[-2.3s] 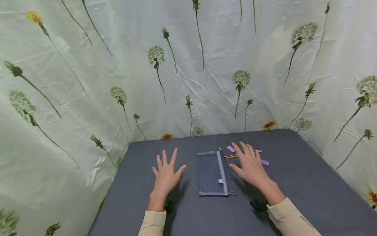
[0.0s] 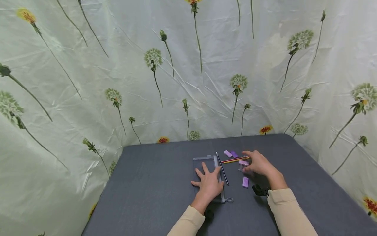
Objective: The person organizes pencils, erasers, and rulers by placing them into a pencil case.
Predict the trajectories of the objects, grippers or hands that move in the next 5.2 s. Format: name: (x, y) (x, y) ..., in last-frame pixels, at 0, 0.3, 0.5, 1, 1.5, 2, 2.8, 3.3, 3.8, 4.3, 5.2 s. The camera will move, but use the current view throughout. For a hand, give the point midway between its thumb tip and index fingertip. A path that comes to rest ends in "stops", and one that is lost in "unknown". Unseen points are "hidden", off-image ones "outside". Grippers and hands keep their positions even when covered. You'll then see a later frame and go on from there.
translucent mesh pencil case: (209, 179) (209, 179) (210, 178) (209, 175) (208, 173) (208, 172) (207, 171) stops
clear plastic ruler: (246, 169) (246, 169) (245, 169) (246, 170) (247, 173) (247, 172) (244, 169) (235, 163) (223, 154) (215, 156) (211, 161)
left hand: (221, 175) (225, 178) (225, 178) (221, 174) (213, 166) (208, 162) (204, 160) (201, 158) stops
right hand: (242, 163) (242, 165) (242, 166) (243, 167) (246, 166) (247, 162) (244, 162) (235, 159) (225, 152) (215, 156) (212, 159)

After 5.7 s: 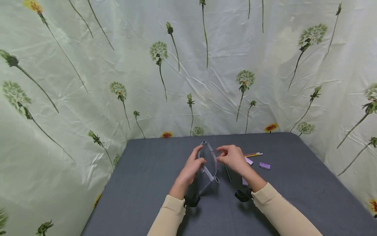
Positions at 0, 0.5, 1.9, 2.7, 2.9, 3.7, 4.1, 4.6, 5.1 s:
dark blue pencil: (227, 168) (227, 168) (227, 168) (227, 168) (225, 165) (226, 166) (225, 161) (223, 156) (221, 156)
right hand: (215, 155) (213, 156) (223, 156) (223, 161) (222, 162) (224, 163) (223, 160) (221, 155) (219, 155)

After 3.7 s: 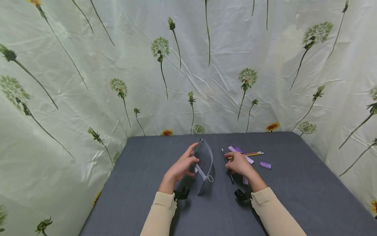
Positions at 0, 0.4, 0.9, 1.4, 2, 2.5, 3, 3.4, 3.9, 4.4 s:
dark blue pencil: (227, 166) (226, 161) (224, 156) (223, 155) (217, 157) (212, 158) (208, 157) (205, 157) (203, 161) hidden
right hand: (225, 162) (224, 159) (222, 154) (220, 154) (214, 156) (209, 157) (206, 156) (202, 155) (200, 158) (200, 158)

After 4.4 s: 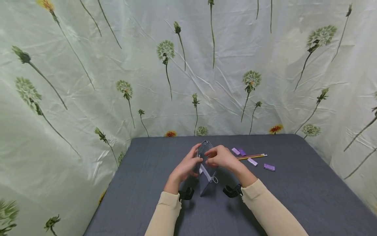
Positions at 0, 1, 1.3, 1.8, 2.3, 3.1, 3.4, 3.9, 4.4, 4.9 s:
red pencil: (247, 156) (247, 156) (247, 156) (247, 156) (250, 158) (250, 162) (251, 164) (251, 166) (252, 166) (250, 163)
yellow pencil: (249, 157) (249, 157) (249, 157) (249, 157) (250, 158) (249, 162) (249, 165) (249, 167) stops
pale lilac eraser: (252, 161) (252, 161) (252, 161) (252, 161) (252, 161) (253, 166) (252, 169) (251, 171) stops
purple eraser: (269, 167) (269, 167) (269, 167) (269, 167) (269, 167) (272, 171) (271, 176) stops
right hand: (204, 159) (225, 151) (238, 149) (254, 151) (253, 156) (253, 164) (253, 168) (252, 170) (254, 170) (252, 166)

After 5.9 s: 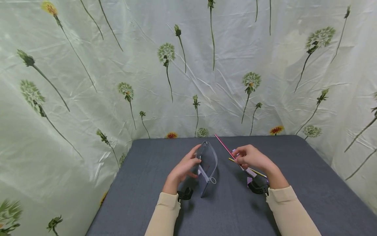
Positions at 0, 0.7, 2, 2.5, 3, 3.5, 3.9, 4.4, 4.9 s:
red pencil: (229, 153) (220, 155) (211, 156) (208, 157) (206, 159) hidden hidden hidden (200, 162)
right hand: (233, 160) (224, 164) (210, 158) (206, 159) (204, 161) (206, 161) (214, 157) (231, 151) (239, 156)

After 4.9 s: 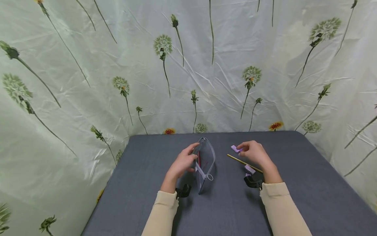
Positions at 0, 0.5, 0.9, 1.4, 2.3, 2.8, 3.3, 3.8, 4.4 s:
yellow pencil: (247, 165) (247, 165) (249, 164) (252, 164) (248, 158) (246, 158) (247, 162) (230, 164) (224, 166)
right hand: (238, 153) (240, 162) (243, 163) (246, 163) (240, 157) (234, 150) (227, 150) (216, 152) (208, 152)

